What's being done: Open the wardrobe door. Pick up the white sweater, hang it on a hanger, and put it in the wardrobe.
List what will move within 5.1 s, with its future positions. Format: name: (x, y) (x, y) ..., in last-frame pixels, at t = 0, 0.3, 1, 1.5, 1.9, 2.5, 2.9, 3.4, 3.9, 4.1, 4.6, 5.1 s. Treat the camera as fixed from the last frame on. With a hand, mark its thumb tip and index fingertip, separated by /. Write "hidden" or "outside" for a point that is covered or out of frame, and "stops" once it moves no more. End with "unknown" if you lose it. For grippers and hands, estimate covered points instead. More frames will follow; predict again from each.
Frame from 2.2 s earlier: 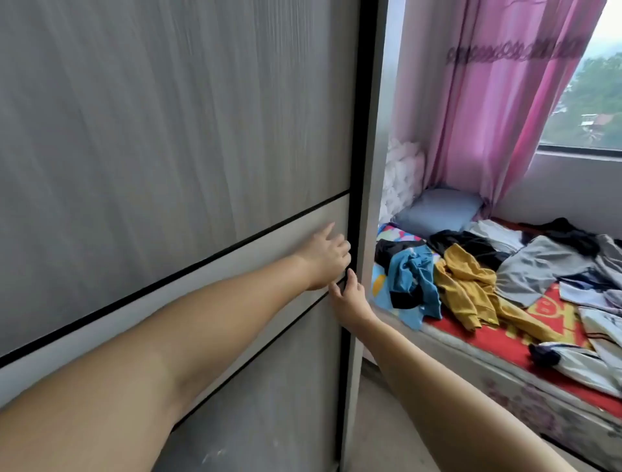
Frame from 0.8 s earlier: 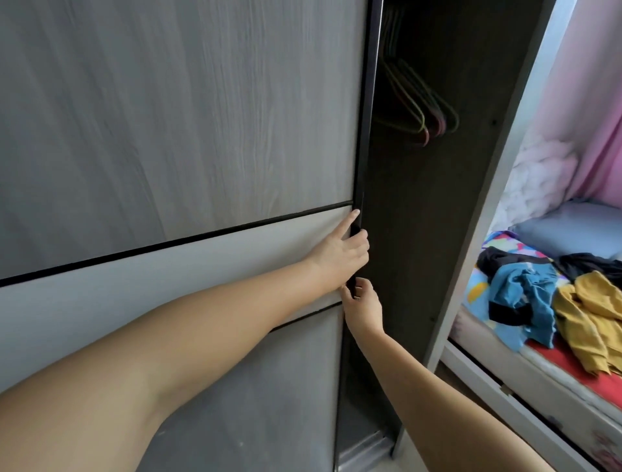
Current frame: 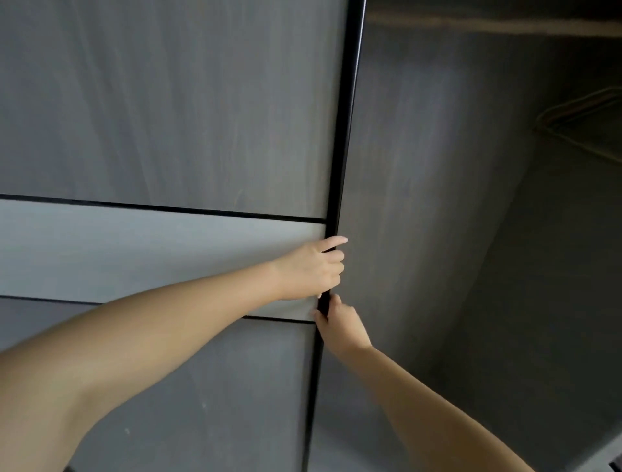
gray sliding wardrobe door: (165, 243) (117, 240) (70, 247) (168, 252) hidden hidden hidden hidden hidden hidden hidden hidden
left hand: (300, 287)/(305, 277) (271, 278)/(273, 276) (246, 268)/(247, 271) (366, 302)/(349, 309) (545, 390)/(513, 391) unknown
right hand: (318, 307)/(327, 310) (284, 305)/(292, 301) (262, 310)/(253, 289) (391, 311)/(393, 308) (606, 454)/(614, 452) unknown

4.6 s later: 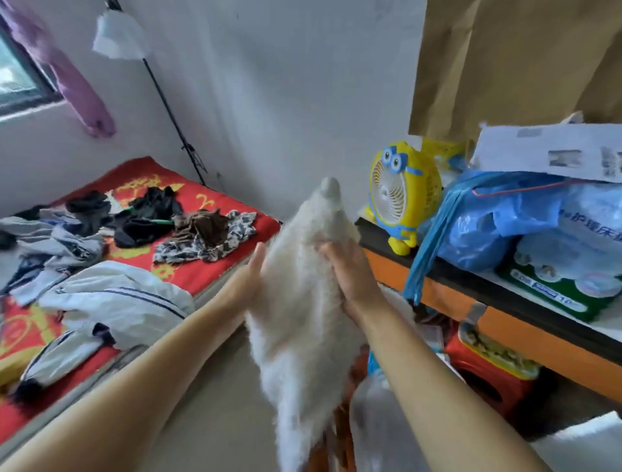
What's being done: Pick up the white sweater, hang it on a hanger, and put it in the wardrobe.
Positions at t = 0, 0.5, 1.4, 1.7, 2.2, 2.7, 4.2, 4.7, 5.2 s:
fluffy white sweater: (301, 311) (101, 459) hidden hidden hidden hidden hidden hidden hidden
left hand: (276, 238)/(289, 273) outside unknown
right hand: (316, 246)/(309, 240) outside unknown

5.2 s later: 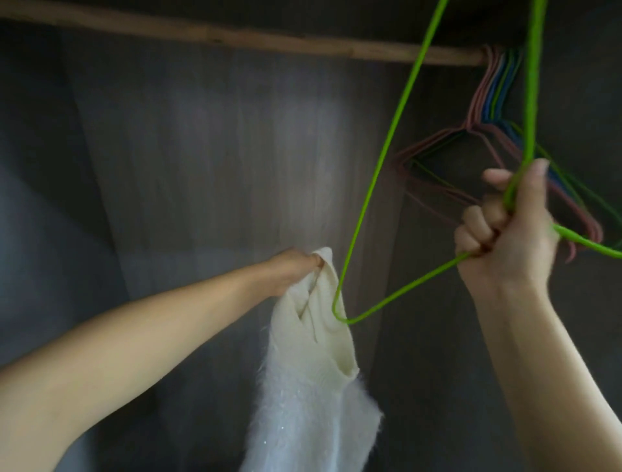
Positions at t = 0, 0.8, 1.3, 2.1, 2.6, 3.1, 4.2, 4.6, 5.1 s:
fluffy white sweater: (311, 394) (327, 384) (345, 412) (326, 355) (311, 387) (295, 382) (2, 256) (10, 295) (34, 286)
lime green hanger: (486, 195) (364, 290) (381, 334) (336, 239) (362, 279) (319, 268) outside outside outside
left hand: (321, 260)/(318, 273) (267, 262)/(269, 266) (284, 287)/(276, 288) (224, 287)/(206, 268) (155, 296)/(168, 277) (159, 291)/(162, 273) outside outside (281, 287)/(284, 267)
right hand: (534, 162)/(489, 181) (355, 284)/(366, 327) (370, 331)/(386, 373) (312, 239)/(319, 254) (349, 282)/(366, 309) (290, 265)/(301, 286) outside outside (303, 275)/(298, 255)

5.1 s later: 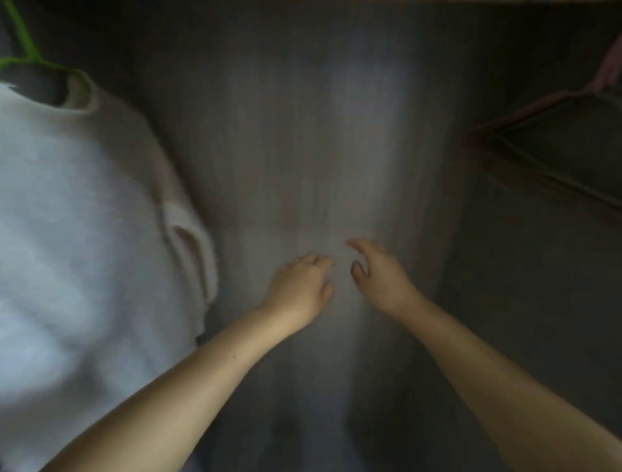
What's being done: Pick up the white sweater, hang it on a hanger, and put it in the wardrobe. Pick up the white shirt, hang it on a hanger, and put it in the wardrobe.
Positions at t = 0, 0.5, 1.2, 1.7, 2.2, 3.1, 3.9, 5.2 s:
left hand: (330, 279)/(333, 256) outside unknown
right hand: (354, 267)/(349, 243) outside unknown

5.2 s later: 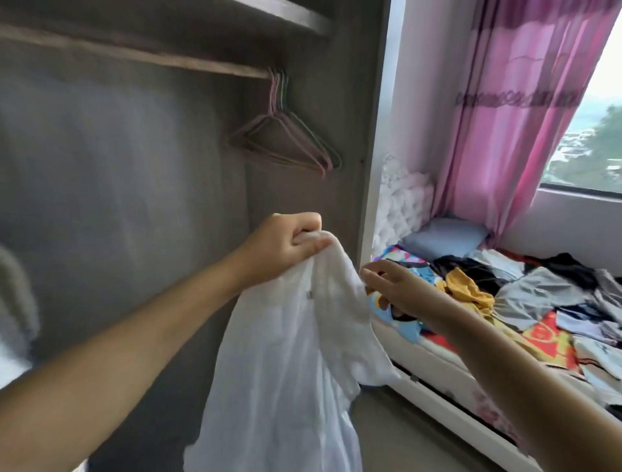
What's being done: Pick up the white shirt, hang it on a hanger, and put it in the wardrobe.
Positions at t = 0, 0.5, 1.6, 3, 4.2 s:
white collared shirt: (292, 355) (243, 293) (226, 265) (250, 267) (179, 270)
pink hanger: (277, 138) (277, 138) (277, 138) (277, 138) (273, 121)
left hand: (333, 233)/(302, 243) (268, 184)/(249, 192) (208, 180)/(210, 184) (222, 239)/(217, 220) (185, 197)/(174, 195)
right hand: (358, 268)/(358, 274) (282, 232)/(277, 218) (219, 191)/(211, 193) (249, 181)/(247, 186) (284, 132)/(286, 130)

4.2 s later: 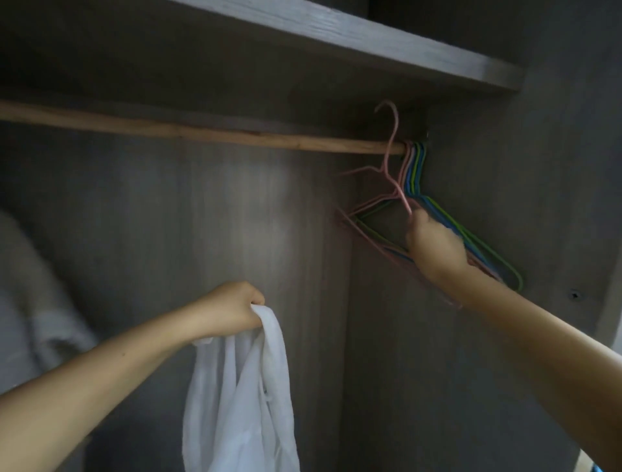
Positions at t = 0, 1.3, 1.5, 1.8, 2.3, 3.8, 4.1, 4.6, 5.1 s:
white collared shirt: (243, 399) (264, 465) outside outside (264, 468) (260, 465) (265, 449) (210, 379) (44, 349)
pink hanger: (398, 209) (363, 455) (381, 447) (366, 462) (349, 414) (282, 351) (267, 349) (195, 283) outside
left hand: (260, 316)/(244, 317) (260, 322)/(262, 337) (271, 337)/(268, 350) (342, 400)/(344, 400) (301, 349)/(287, 357) (237, 337)/(222, 351) (216, 327)/(216, 336) (162, 315)/(159, 282) outside
right hand: (415, 226)/(417, 221) (343, 416)/(327, 440) (368, 407)/(351, 427) (345, 394)/(342, 419) (299, 467)/(293, 466) (318, 441)/(304, 411) (284, 336)/(269, 327) (207, 256)/(199, 276) outside

